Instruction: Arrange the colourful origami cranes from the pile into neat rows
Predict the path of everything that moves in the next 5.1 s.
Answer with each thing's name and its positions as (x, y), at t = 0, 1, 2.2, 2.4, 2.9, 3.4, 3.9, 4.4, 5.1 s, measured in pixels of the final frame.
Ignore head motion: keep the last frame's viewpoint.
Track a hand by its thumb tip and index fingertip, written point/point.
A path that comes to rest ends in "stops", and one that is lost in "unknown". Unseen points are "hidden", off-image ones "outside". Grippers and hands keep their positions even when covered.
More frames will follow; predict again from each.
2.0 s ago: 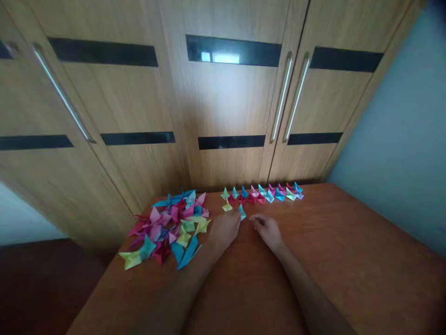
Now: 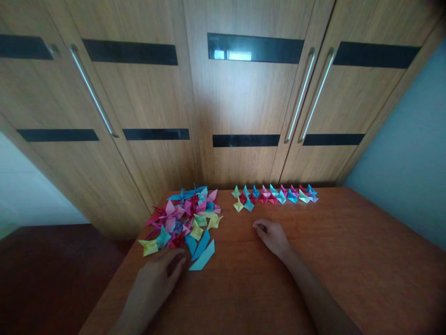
red origami crane: (176, 242) (174, 243) (243, 226) (247, 226) (246, 233) (253, 232) (262, 205) stops
left hand: (183, 259)/(186, 254) (169, 249)/(171, 244) (235, 227)/(240, 222) (243, 228)/(243, 222) (240, 231)/(240, 228) (247, 238)/(251, 237) (264, 215)/(263, 216) (263, 209)/(263, 210) (244, 208)/(244, 206)
right hand: (257, 226)/(253, 229) (257, 227)/(253, 229) (254, 227)/(251, 223) (255, 224)/(253, 226) (252, 226)/(252, 232) (258, 220)/(254, 226) (269, 219)/(267, 222) stops

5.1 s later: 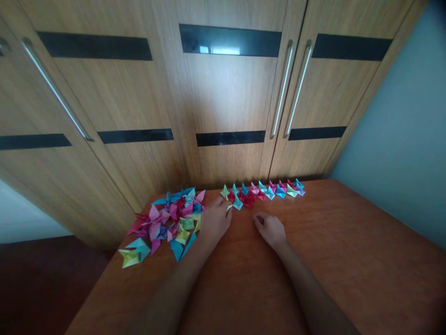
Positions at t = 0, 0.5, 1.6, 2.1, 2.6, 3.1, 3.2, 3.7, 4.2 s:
yellow origami crane: (130, 258) hidden (139, 268) (182, 237) (233, 230) (230, 235) (230, 235) (237, 236) (244, 239)
left hand: (231, 209)/(231, 206) (147, 237)/(148, 228) (131, 270)/(132, 266) (172, 238)/(174, 235) (226, 230)/(231, 227) (224, 236)/(227, 235) (224, 236)/(227, 235) (229, 240)/(232, 236) (235, 246)/(239, 245)
right hand: (257, 219)/(255, 221) (245, 228)/(243, 232) (245, 228)/(243, 231) (242, 225)/(240, 228) (238, 230)/(238, 232) (236, 232)/(237, 234) (236, 233)/(236, 235) (243, 223)/(241, 227) (245, 225)/(244, 228)

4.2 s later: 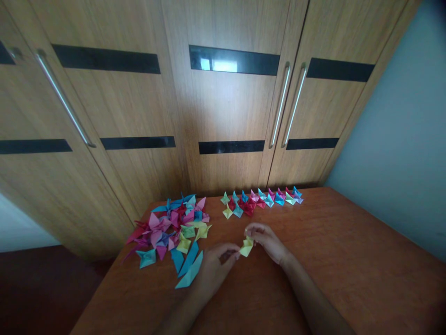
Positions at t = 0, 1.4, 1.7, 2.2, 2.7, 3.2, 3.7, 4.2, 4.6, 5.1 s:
yellow origami crane: (247, 247) hidden (263, 208) (262, 210) stops
left hand: (237, 254)/(242, 253) (266, 211)/(267, 213) (265, 215)/(265, 217) (232, 266)/(238, 271) (229, 267)/(236, 272) (230, 267)/(236, 272) (231, 268)/(237, 275) (231, 268)/(238, 274) (222, 256)/(229, 258) (136, 259)/(145, 250)
right hand: (247, 233)/(246, 236) (272, 215)/(268, 219) (272, 214)/(269, 219) (267, 215)/(269, 214) (264, 214)/(266, 216) (263, 215)/(264, 216) (271, 216)/(271, 209) (272, 215)/(273, 208) (272, 219)/(270, 217) (262, 227)/(260, 226)

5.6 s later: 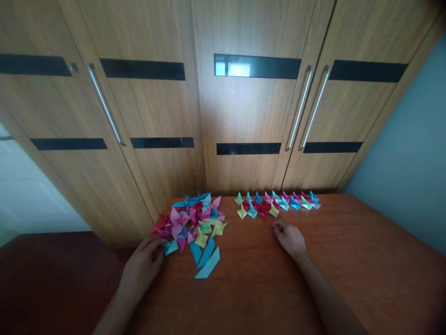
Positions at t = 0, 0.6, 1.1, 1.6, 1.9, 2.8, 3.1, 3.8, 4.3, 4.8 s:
light teal origami crane: (171, 247) (178, 246) (180, 237) (243, 236) (243, 238) (286, 213) (285, 210) stops
left hand: (163, 249)/(168, 243) (171, 251)/(174, 245) (171, 243)/(172, 239) (235, 236)/(242, 234) (236, 240)/(237, 236) (249, 263)/(256, 263) (250, 265)/(257, 265) (248, 264)/(257, 265) (211, 227)/(217, 224) (181, 237)/(184, 229)
right hand: (277, 228)/(273, 227) (277, 228)/(273, 226) (276, 222)/(272, 222) (249, 237)/(247, 233) (249, 237)/(248, 240) (290, 219)/(292, 220) (288, 216)/(291, 212) (288, 218)/(290, 217) (283, 227)/(284, 231) (282, 226)/(283, 230)

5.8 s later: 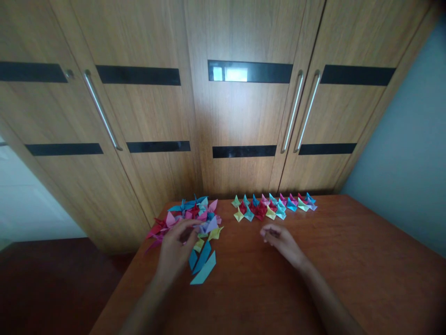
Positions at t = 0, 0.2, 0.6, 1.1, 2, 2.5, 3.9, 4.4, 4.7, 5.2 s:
lavender origami crane: (210, 225) (229, 231) (243, 245) (249, 239) (292, 211) stops
pink origami crane: (172, 221) (172, 221) (172, 221) (172, 221) (172, 221) (172, 221) (172, 221) (173, 223) (184, 219) (202, 227)
left hand: (199, 229)/(201, 223) (217, 232)/(223, 228) (235, 247)/(242, 241) (236, 248)/(239, 244) (240, 258)/(247, 259) (241, 260)/(249, 260) (173, 228)/(175, 223) (173, 228)/(174, 226) (181, 223)/(183, 221) (195, 231)/(199, 228)
right hand: (262, 231)/(262, 237) (257, 238)/(255, 239) (249, 248)/(248, 244) (256, 240)/(255, 240) (294, 218)/(297, 216) (293, 216)/(297, 216) (273, 226)/(273, 229) (273, 227)/(272, 230) (272, 227)/(271, 230) (260, 233)/(261, 239)

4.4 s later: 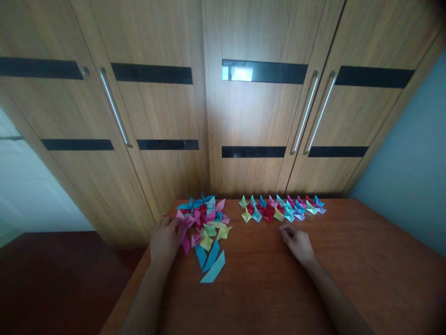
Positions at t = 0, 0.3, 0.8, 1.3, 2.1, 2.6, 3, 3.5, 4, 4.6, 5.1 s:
pink origami crane: (183, 220) (194, 217) (212, 225) (207, 225) (199, 226) (236, 237) (246, 247) (247, 245) (247, 246) (245, 246) (290, 209)
left hand: (182, 225)/(183, 223) (191, 220)/(192, 218) (205, 229)/(209, 226) unknown
right hand: (282, 228)/(280, 231) (281, 228)/(279, 231) (269, 233)/(270, 240) (269, 235)/(269, 241) (269, 235)/(268, 241) (253, 248)/(250, 238) (251, 248)/(250, 252) (253, 245)/(250, 245) (252, 248)/(248, 247) (254, 246)/(249, 249) (300, 220)/(298, 220)

